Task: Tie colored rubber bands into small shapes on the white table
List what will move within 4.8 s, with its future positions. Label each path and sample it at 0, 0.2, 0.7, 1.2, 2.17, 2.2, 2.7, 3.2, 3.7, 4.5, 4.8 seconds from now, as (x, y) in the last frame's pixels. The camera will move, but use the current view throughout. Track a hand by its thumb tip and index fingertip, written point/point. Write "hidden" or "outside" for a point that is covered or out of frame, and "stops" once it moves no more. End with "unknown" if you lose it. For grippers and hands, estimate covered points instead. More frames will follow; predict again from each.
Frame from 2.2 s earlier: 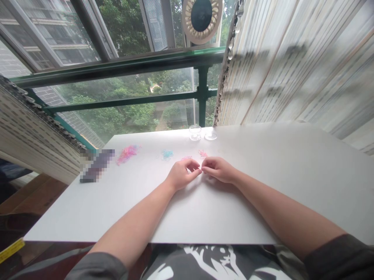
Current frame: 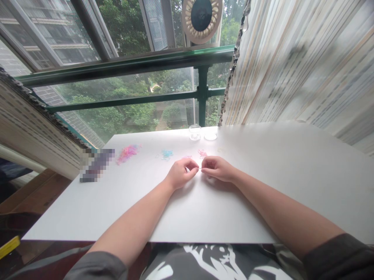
left hand: (197, 169)/(198, 170) (199, 172)/(200, 172) (199, 172)/(200, 173) (199, 172)/(199, 171) (199, 170)/(200, 170) (198, 170)/(200, 170) (199, 172)/(199, 169) (197, 170)/(198, 171) (184, 162)/(185, 163) (178, 157)/(182, 157) (175, 157)/(178, 157)

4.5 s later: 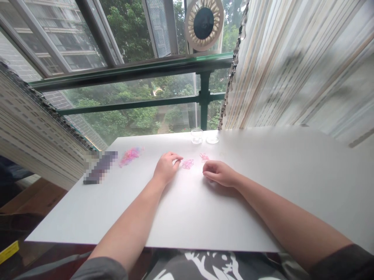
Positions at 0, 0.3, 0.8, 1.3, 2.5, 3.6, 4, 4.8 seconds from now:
small pale rubber band: hidden hidden hidden hidden (164, 154) (196, 167) (200, 166) (200, 172)
left hand: (179, 161)/(183, 160) (176, 161)/(179, 161) (149, 161)/(144, 157) (149, 163)/(140, 159) (164, 155)/(164, 155) (195, 167)/(196, 168) (199, 165)/(202, 167) (200, 173)/(200, 174)
right hand: (204, 175)/(206, 177) (205, 175)/(207, 178) (204, 175)/(206, 178) (204, 175)/(206, 178) (204, 175)/(206, 177) (201, 174)/(202, 174) (199, 171)/(200, 171) (200, 173)/(203, 175)

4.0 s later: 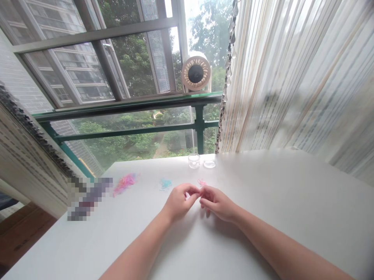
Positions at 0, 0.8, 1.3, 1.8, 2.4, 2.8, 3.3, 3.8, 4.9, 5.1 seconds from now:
small pale rubber band: (199, 194) (200, 202) (199, 201) (199, 203) (199, 200) (199, 200) (198, 199) (198, 201) hidden hidden
left hand: (199, 194)/(202, 195) (200, 203)/(200, 203) (197, 203)/(198, 204) (198, 205)/(199, 205) (197, 202)/(198, 203) (197, 202)/(198, 201) (196, 201)/(197, 199) (196, 201)/(197, 200) (182, 193)/(183, 191) (171, 189)/(173, 187)
right hand: (199, 200)/(200, 200) (200, 203)/(204, 205) (201, 204)/(202, 204) (201, 203)/(204, 207) (201, 203)/(202, 204) (202, 203)/(204, 205) (202, 202)/(203, 205) (202, 203)/(205, 207) stops

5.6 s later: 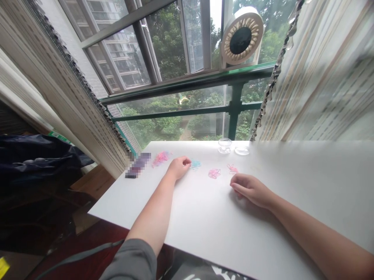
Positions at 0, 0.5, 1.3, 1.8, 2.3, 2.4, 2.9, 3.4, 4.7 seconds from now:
small pink rubber band: hidden hidden hidden hidden hidden hidden (171, 159) (215, 168) (227, 184)
left hand: (190, 165)/(191, 164) (191, 165)/(191, 164) (173, 165)/(168, 162) (170, 165)/(168, 163) (170, 165)/(168, 163) (169, 165)/(168, 164) (173, 160)/(172, 159) (215, 170)/(210, 167) (229, 187)/(225, 183)
right hand: (231, 185)/(235, 190) (231, 186)/(234, 190) (231, 185)/(234, 189) (230, 186)/(234, 190) (231, 186)/(233, 190) (231, 186)/(233, 190) (231, 185)/(234, 189) (229, 185)/(229, 182) (229, 184)/(231, 185)

